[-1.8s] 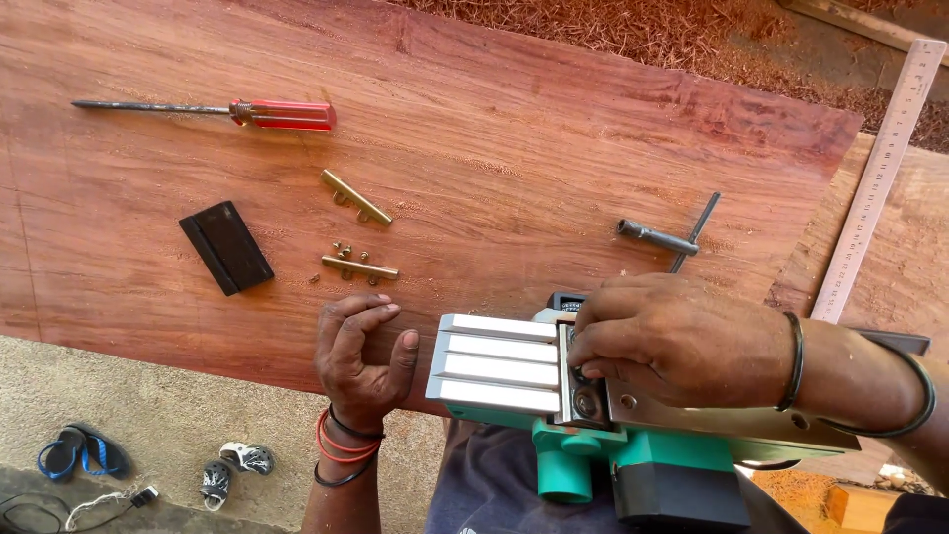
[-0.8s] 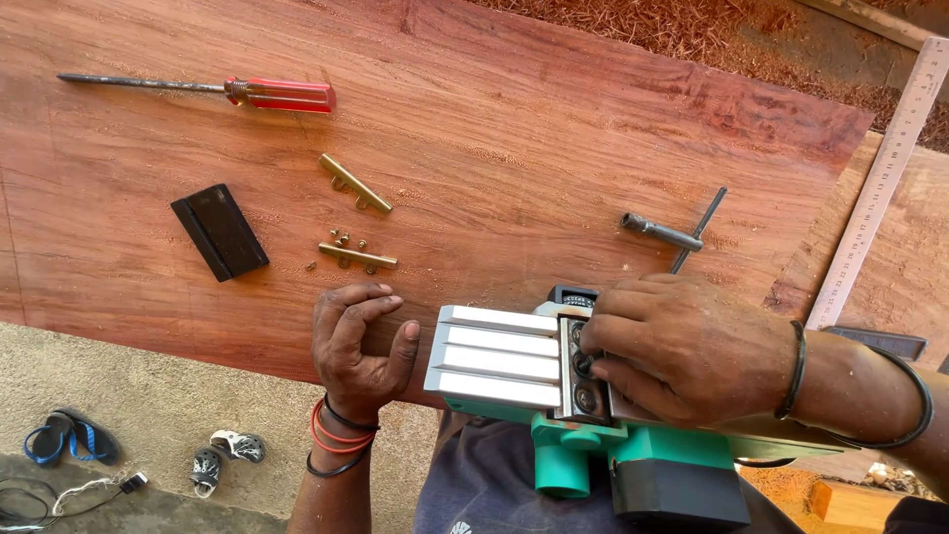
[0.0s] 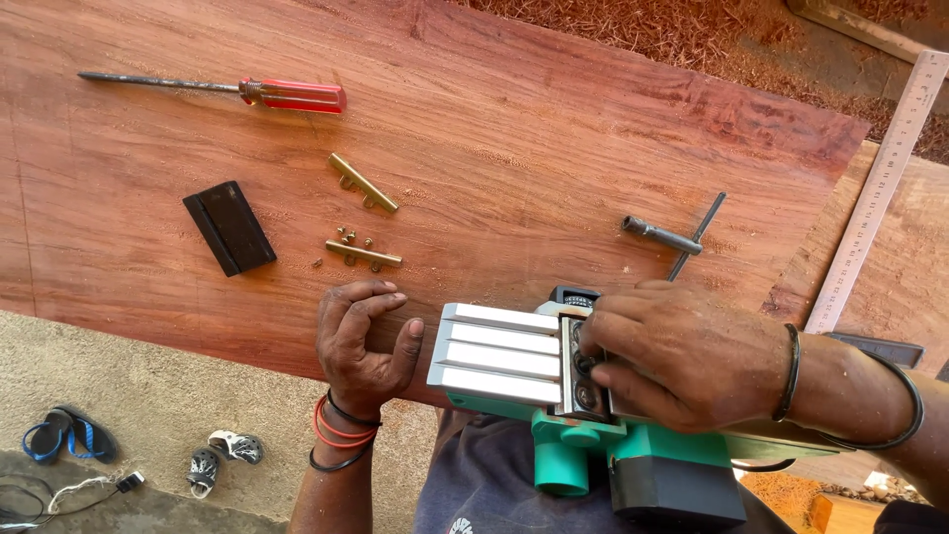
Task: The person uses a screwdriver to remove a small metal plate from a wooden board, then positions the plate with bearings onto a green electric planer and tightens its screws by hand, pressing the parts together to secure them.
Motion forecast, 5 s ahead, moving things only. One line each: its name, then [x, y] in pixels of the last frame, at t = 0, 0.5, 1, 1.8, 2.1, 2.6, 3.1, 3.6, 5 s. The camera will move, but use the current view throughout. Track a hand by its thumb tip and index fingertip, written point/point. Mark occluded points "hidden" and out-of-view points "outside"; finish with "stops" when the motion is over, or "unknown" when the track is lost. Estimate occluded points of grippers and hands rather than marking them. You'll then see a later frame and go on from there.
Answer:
left hand: [419, 317]/[398, 298] [420, 317]/[398, 299] [419, 318]/[399, 300] [420, 319]/[399, 300] [420, 319]/[400, 300] [420, 320]/[399, 299] [475, 420]/[466, 377] [453, 398]/[471, 367] [562, 458]/[586, 426]
right hand: [604, 380]/[602, 356] [601, 377]/[595, 346] [601, 372]/[593, 344] [582, 358]/[598, 341] [585, 364]/[595, 341] [585, 363]/[602, 349] [595, 369]/[592, 353] [585, 356]/[597, 344] [578, 357]/[598, 345]

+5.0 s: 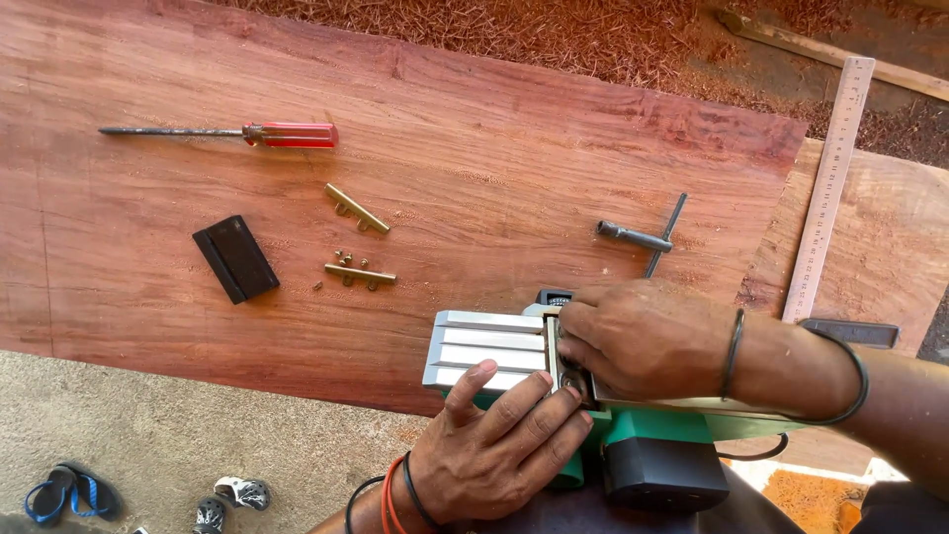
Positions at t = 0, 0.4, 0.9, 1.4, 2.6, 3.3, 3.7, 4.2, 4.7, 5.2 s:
green electric planer: [614, 400] [614, 402] [614, 403] [613, 400] [610, 402] [628, 394] [645, 407] [654, 406] [660, 398] [655, 395]
left hand: [559, 446]/[579, 414] [555, 445]/[581, 415] [553, 447]/[583, 418] [552, 447]/[582, 417] [548, 445]/[581, 419] [567, 380]/[548, 370] [593, 375]/[567, 355] [580, 358]/[581, 351] [597, 364]/[602, 369] [596, 367]/[590, 352]
right hand: [569, 353]/[587, 341] [567, 360]/[575, 336] [575, 363]/[584, 349] [572, 367]/[578, 343] [575, 379]/[568, 351] [709, 418]/[723, 376] [725, 402]/[759, 379] [733, 395]/[772, 377] [732, 392]/[767, 376] [727, 386]/[762, 372]

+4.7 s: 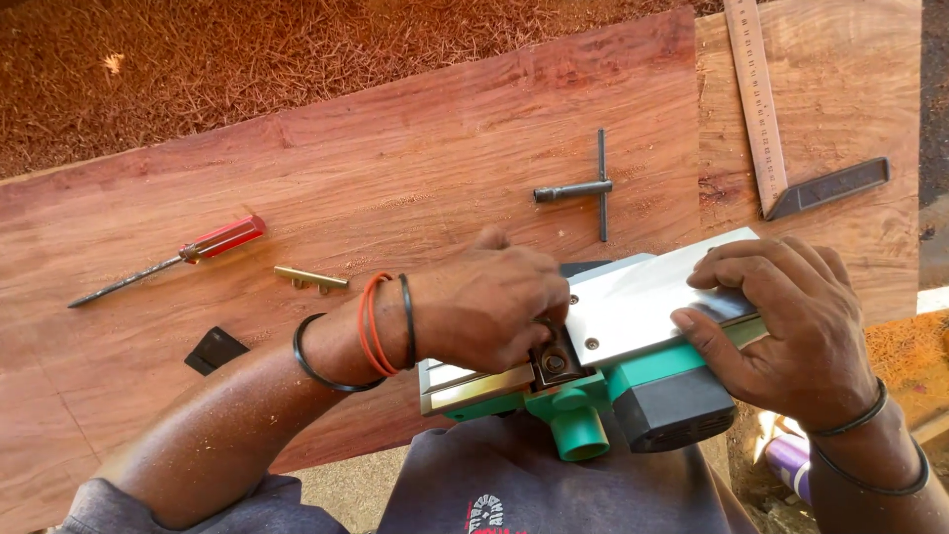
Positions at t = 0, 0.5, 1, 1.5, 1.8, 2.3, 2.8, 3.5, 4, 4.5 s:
green electric planer: [611, 347] [607, 346] [603, 348] [605, 348] [606, 348] [606, 348] [600, 348] [588, 350] [585, 349] [578, 347]
left hand: [539, 340]/[549, 342] [540, 343]/[535, 329] [540, 344]/[529, 331] [545, 341]/[530, 327] [534, 344]/[536, 339] [529, 344]/[532, 315] [551, 397]/[524, 297] [537, 394]/[514, 299] [529, 386]/[509, 306] [516, 400]/[510, 300]
right hand: [680, 312]/[705, 284] [674, 309]/[700, 282] [673, 312]/[698, 285] [675, 315]/[700, 286] [674, 314]/[699, 285] [676, 315]/[701, 288] [668, 313]/[690, 287] [587, 328]/[591, 295] [561, 374]/[563, 351] [554, 374]/[554, 352]

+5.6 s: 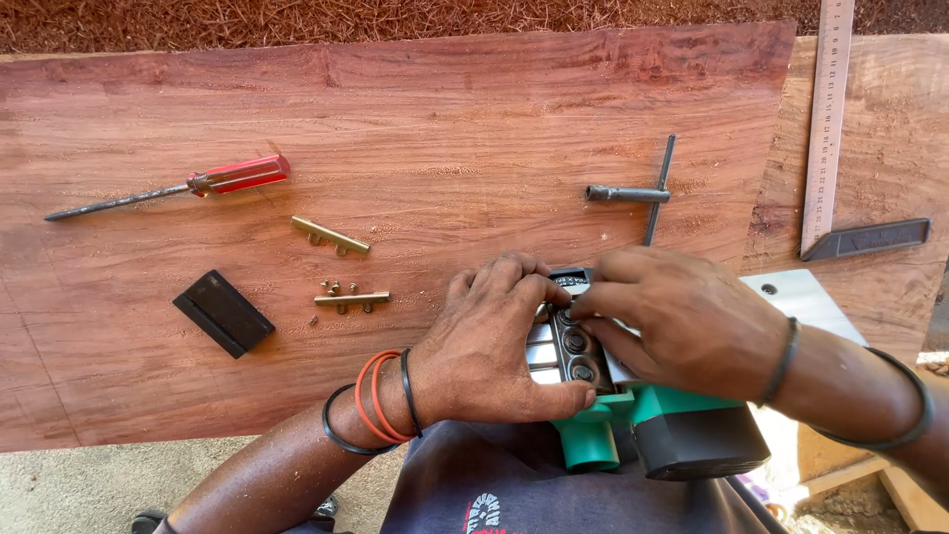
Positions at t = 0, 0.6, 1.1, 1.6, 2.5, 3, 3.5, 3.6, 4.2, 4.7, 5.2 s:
left hand: [576, 401]/[557, 296] [577, 406]/[544, 311] [576, 405]/[546, 311] [579, 406]/[552, 302] [580, 406]/[549, 306] [582, 407]/[558, 302] [579, 409]/[550, 305] [579, 409]/[550, 305] [580, 407]/[541, 304] [571, 416]/[564, 294] [572, 428]/[566, 297]
right hand: [586, 341]/[580, 317] [556, 317]/[573, 298] [567, 319]/[575, 302] [571, 325]/[582, 305] [569, 322]/[577, 301] [573, 319]/[573, 300] [568, 321]/[576, 301] [570, 322]/[578, 302] [568, 325]/[575, 303] [581, 336]/[573, 310] [587, 338]/[584, 311]

